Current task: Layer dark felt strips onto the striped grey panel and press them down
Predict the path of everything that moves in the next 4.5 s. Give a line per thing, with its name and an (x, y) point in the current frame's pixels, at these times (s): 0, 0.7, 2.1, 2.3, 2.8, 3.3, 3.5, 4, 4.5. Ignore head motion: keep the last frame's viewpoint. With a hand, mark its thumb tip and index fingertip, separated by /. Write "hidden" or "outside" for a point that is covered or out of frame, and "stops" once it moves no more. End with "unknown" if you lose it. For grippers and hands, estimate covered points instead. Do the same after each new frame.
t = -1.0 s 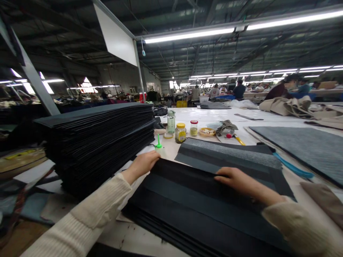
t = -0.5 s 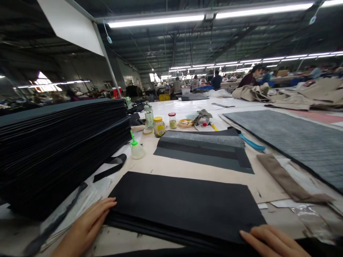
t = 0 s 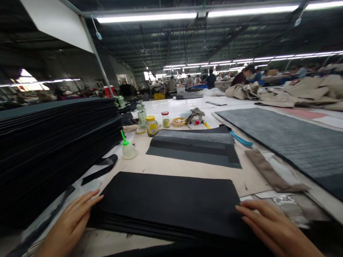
dark grey striped fabric panel: (193, 148) (190, 143) (184, 158) (187, 171) (193, 181) (189, 174) (190, 174) (188, 173) (183, 174)
left hand: (95, 207)/(105, 196) (221, 163)/(223, 159) (233, 166)/(233, 156) (234, 187)/(237, 179) (237, 170)/(236, 163) (238, 166)/(240, 169) (239, 169)/(242, 172) (238, 170)/(240, 173) (223, 168)/(227, 172)
right hand: (248, 224)/(236, 208) (225, 161)/(218, 160) (245, 155)/(232, 159) (247, 165)/(238, 160) (254, 179)/(248, 166) (250, 178)/(243, 176) (250, 178)/(243, 177) (248, 174)/(239, 160) (245, 175)/(232, 169)

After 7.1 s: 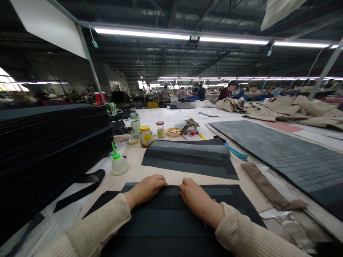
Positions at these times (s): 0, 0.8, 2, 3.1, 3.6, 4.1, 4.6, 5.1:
dark grey striped fabric panel: (174, 212) (176, 215) (178, 212) (187, 212) (174, 178) (170, 230) (195, 214) (195, 214)
left hand: (165, 186)/(170, 188) (149, 188)/(155, 191) (123, 189)/(130, 192) (128, 190)/(131, 188) (80, 178)/(95, 169) (71, 226)/(87, 217) (211, 179)/(217, 177) (213, 169)/(216, 171)
right hand: (180, 191)/(180, 193) (157, 192)/(158, 194) (139, 192)/(138, 195) (136, 190)/(133, 188) (228, 181)/(220, 175) (256, 256)/(241, 237) (221, 178)/(218, 179) (223, 169)/(216, 170)

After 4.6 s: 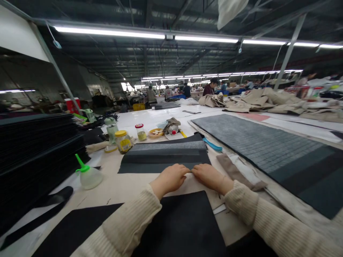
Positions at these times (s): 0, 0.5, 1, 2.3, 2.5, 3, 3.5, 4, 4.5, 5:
dark grey striped fabric panel: (165, 157) (165, 156) (164, 156) (156, 190) (159, 194) (159, 195) (161, 191) (163, 191) (163, 190) (158, 194)
left hand: (184, 177)/(191, 174) (190, 167)/(192, 168) (189, 167)/(192, 164) (203, 194)/(206, 197) (214, 204)/(210, 200) (210, 175)/(211, 168) (210, 169)/(213, 170) (211, 174)/(213, 176) (206, 172)/(209, 174) (201, 175)/(203, 178)
right hand: (196, 174)/(194, 175) (197, 165)/(192, 167) (199, 167)/(194, 163) (205, 163)/(200, 161) (213, 158)/(207, 160) (217, 175)/(215, 161) (219, 175)/(218, 174) (221, 176)/(218, 169) (217, 176)/(210, 169) (216, 178)/(207, 177)

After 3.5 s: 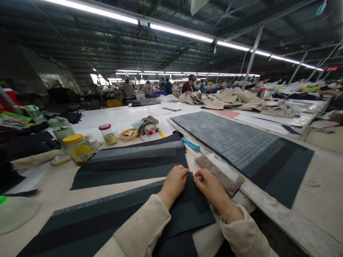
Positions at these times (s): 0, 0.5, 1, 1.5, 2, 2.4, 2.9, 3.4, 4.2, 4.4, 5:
dark grey striped fabric panel: (126, 216) (128, 215) (128, 214) (120, 221) (115, 230) (120, 228) (122, 228) (124, 228) (123, 230) (125, 229) (129, 227)
left hand: (188, 174)/(191, 175) (189, 180)/(191, 182) (184, 178)/(187, 180) (178, 183)/(181, 185) (164, 186)/(170, 186) (156, 187)/(162, 189) (148, 190)/(155, 191) (137, 195)/(144, 194) (106, 204)/(117, 203) (97, 208)/(108, 206) (83, 213)/(97, 210)
right hand: (197, 180)/(196, 178) (199, 180)/(196, 173) (195, 182)/(187, 174) (193, 184)/(185, 184) (181, 185)/(175, 185) (176, 187)/(173, 191) (162, 191)/(160, 195) (150, 194)/(146, 198) (134, 201)/(131, 205) (124, 203)/(121, 206) (105, 210)/(102, 214)

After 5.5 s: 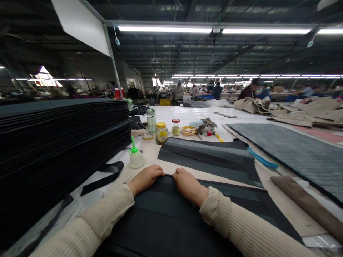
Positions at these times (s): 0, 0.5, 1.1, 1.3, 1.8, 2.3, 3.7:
dark grey striped fabric panel: (204, 203) (204, 203) (206, 203) (207, 204) (187, 190) (190, 226) (203, 222)
left hand: (159, 174)/(165, 177) (146, 173)/(154, 175) (141, 174)/(148, 176) (146, 170)/(150, 170) (140, 162)/(141, 161) (102, 224)/(114, 215) (183, 191)/(182, 178)
right hand: (178, 178)/(174, 181) (167, 177)/(164, 179) (159, 177)/(159, 174) (160, 177)/(160, 174) (205, 176)/(203, 176) outside (254, 185)/(245, 184)

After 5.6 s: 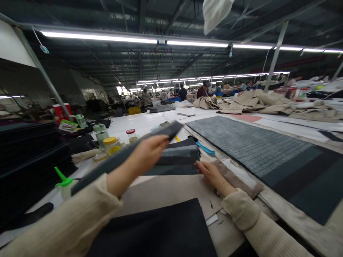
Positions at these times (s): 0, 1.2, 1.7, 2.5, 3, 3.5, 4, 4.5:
dark grey striped fabric panel: (129, 153) (145, 207) (146, 206) (145, 211) (143, 215) (144, 216) (144, 217) (145, 219)
left hand: (180, 159)/(182, 156) (199, 177)/(202, 179) (200, 181)/(204, 183) (189, 184)/(194, 186) (177, 186)/(183, 186) (168, 188)/(175, 189) (159, 190)/(165, 192) (151, 194)/(156, 195)
right hand: (198, 164)/(194, 168) (210, 187)/(206, 185) (210, 187)/(206, 185) (204, 187)/(198, 188) (197, 187)/(192, 187) (186, 189)/(185, 191) (174, 194)/(174, 194) (162, 195)/(161, 198)

